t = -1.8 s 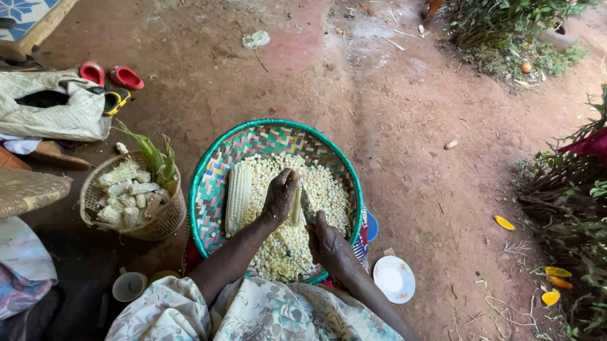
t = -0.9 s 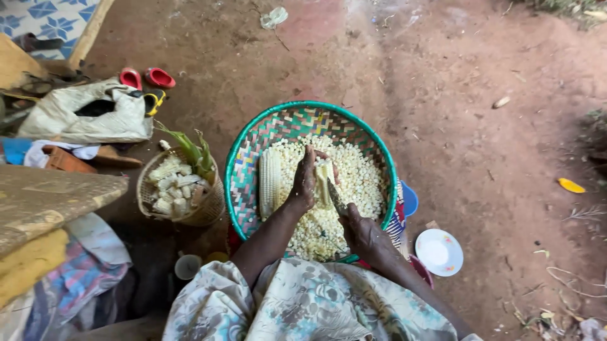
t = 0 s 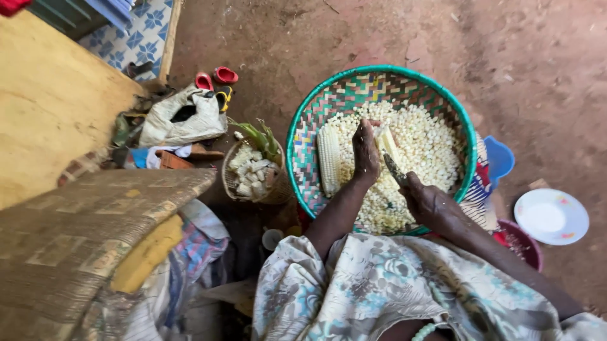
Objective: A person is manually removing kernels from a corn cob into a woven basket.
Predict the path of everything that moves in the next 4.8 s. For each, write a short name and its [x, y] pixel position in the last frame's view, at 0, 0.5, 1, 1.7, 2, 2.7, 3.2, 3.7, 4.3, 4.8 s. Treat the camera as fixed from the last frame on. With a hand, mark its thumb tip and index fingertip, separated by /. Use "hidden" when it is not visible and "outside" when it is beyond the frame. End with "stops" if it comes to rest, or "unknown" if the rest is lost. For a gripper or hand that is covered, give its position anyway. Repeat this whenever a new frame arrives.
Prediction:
short partly shelled corn cob: [387, 150] [382, 150] [382, 147] [374, 149] [375, 152] [379, 154] [375, 154] stops
knife with red handle: [400, 178] [400, 183] [392, 177] [411, 177] [411, 178] [428, 199] stops
left hand: [366, 122]/[385, 127] [361, 117]/[384, 128] [357, 123]/[373, 125] [354, 118]/[377, 124] [356, 120]/[376, 128] [380, 128]/[369, 121] [364, 120]/[318, 111] [362, 121]/[318, 111] [355, 118]/[309, 110] [354, 118]/[313, 107]
right hand: [405, 195]/[410, 174] [403, 201]/[409, 181] [392, 192]/[399, 172] [411, 191]/[419, 166] [415, 188]/[419, 168] [432, 156]/[442, 143] [434, 133]/[483, 113] [440, 134]/[493, 117] [432, 137]/[483, 117] [433, 137]/[475, 115]

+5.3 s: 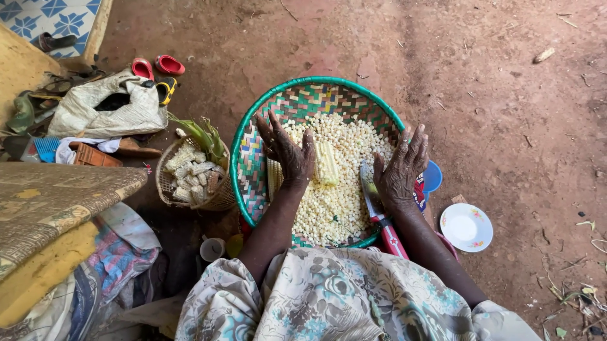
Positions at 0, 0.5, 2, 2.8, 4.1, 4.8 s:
knife with red handle: [375, 208] [375, 208] [375, 208] [375, 208] [375, 208] [360, 196]
left hand: [307, 129]/[269, 111] [311, 134]/[280, 111] [312, 136]/[280, 114] [315, 139]/[295, 115] [395, 243]/[395, 213] [332, 154]/[306, 140]
right hand: [378, 150]/[408, 128] [376, 154]/[396, 130] [375, 157]/[391, 132] [375, 159]/[390, 133] [335, 193]/[339, 169] [355, 191]/[371, 182]

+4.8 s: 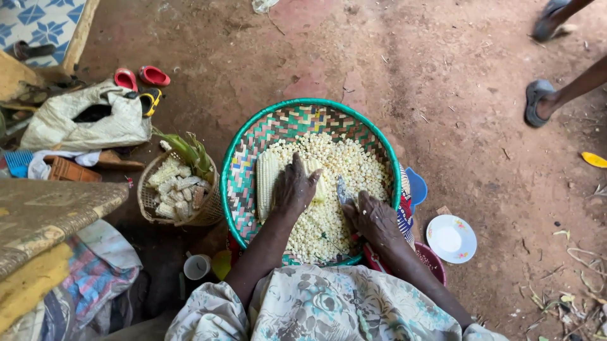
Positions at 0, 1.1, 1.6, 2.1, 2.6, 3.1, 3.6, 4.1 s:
short partly shelled corn cob: [315, 182] [306, 172] [312, 170] [316, 171] [316, 176] [318, 179] [317, 182] [317, 188]
knife with red handle: [350, 212] [325, 207] [326, 205] [327, 207] [328, 203] [326, 203] [334, 199] [331, 200]
left hand: [322, 171]/[296, 155] [298, 145]/[303, 151] [300, 149]/[299, 155] [296, 151]/[301, 153] [293, 155]/[307, 154] [300, 151]/[311, 152] [302, 157]/[317, 160] [300, 154]/[318, 162]
right hand: [346, 206]/[361, 197] [329, 222]/[329, 210] [339, 228]/[328, 209] [328, 235]/[330, 231] [330, 222]/[327, 216] [337, 224]/[329, 202] [337, 217]/[340, 191] [333, 217]/[336, 191]

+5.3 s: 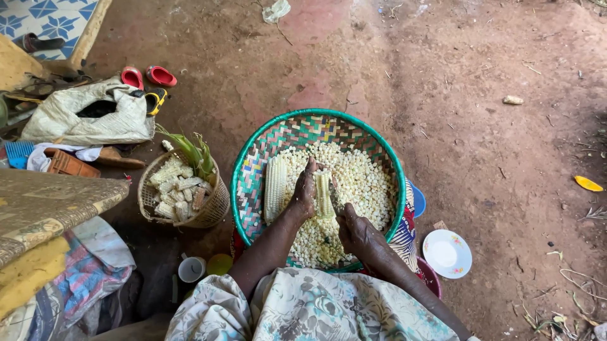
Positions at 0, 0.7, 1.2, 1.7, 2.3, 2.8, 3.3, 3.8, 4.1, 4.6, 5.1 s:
short partly shelled corn cob: [323, 194] [324, 199] [326, 196] [321, 189] [321, 190] [316, 183] [318, 186] [322, 185] [316, 183] stops
knife with red handle: [340, 206] [335, 204] [336, 203] [334, 211] [332, 210] [335, 212] [329, 212] [329, 210] [336, 210] [334, 214] [332, 209]
left hand: [311, 157]/[329, 173] [314, 162]/[327, 172] [317, 161]/[332, 176] [307, 156]/[324, 169] [301, 159]/[316, 168] [296, 153]/[313, 164] [300, 157]/[317, 170] [296, 155]/[316, 161] [297, 152]/[315, 164] [300, 150]/[321, 164] [295, 156]/[312, 165]
right hand: [339, 223]/[342, 203] [337, 219]/[339, 203] [336, 220]/[340, 194] [338, 229]/[341, 209] [334, 221]/[336, 203] [336, 229]/[339, 206] [329, 228]/[335, 211] [327, 229]/[333, 205] [334, 230]/[339, 207] [332, 232]/[333, 214] [333, 228]/[340, 206]

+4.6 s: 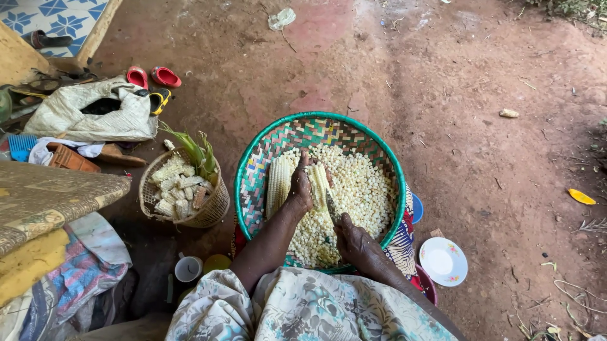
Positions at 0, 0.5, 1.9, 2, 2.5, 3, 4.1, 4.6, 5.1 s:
short partly shelled corn cob: [319, 187] [319, 188] [324, 192] [324, 188] [326, 195] stops
knife with red handle: [335, 216] [333, 211] [332, 209] [333, 208] [339, 205] [340, 205] [344, 206] [336, 207] [338, 208]
left hand: [304, 152]/[324, 167] [299, 158]/[316, 168] [309, 158]/[322, 169] [304, 156]/[319, 168] [318, 159]/[336, 176] [320, 165]/[331, 177] [316, 156]/[335, 176] [312, 159]/[327, 179] [319, 161]/[332, 170]
right hand: [333, 233]/[334, 216] [333, 230]/[341, 209] [333, 226]/[336, 205] [331, 222]/[337, 204] [337, 220]/[343, 202] [337, 215]/[340, 211] [344, 219]/[350, 200] [336, 218]/[343, 200] [337, 216]/[336, 220]

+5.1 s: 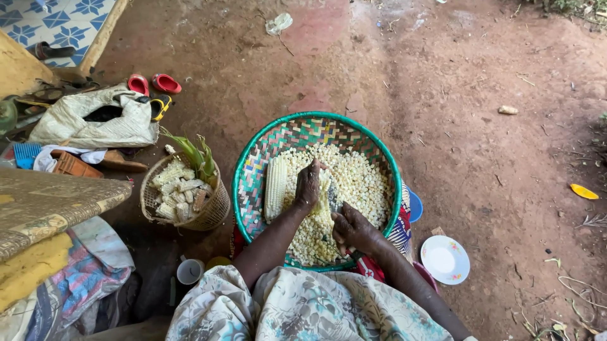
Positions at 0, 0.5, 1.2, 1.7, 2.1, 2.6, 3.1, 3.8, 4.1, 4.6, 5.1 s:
short partly shelled corn cob: [322, 197] [323, 198] [319, 192] [319, 193] [317, 186] [317, 187] [318, 184] [328, 189] [330, 182] [319, 175] [319, 176]
knife with red handle: [335, 207] [336, 206] [333, 212] [331, 208] [333, 211] [330, 210] [332, 208] [348, 202] [346, 194] [332, 202] [331, 202]
left hand: [316, 161]/[328, 170] [318, 160]/[332, 181] [306, 155]/[330, 175] [303, 158]/[320, 172] [300, 153]/[323, 169] [301, 151]/[326, 169] [294, 154]/[318, 165] [307, 151]/[320, 161] [324, 159]/[331, 169] [309, 157]/[323, 157] [306, 157]/[306, 153]
right hand: [334, 215]/[334, 219] [338, 223]/[339, 197] [335, 223]/[340, 205] [336, 226]/[339, 204] [334, 228]/[338, 208] [333, 228]/[340, 211] [334, 221]/[338, 203] [333, 211]/[351, 189] [346, 205]/[354, 194] [337, 217]/[338, 205] [334, 220]/[338, 195]

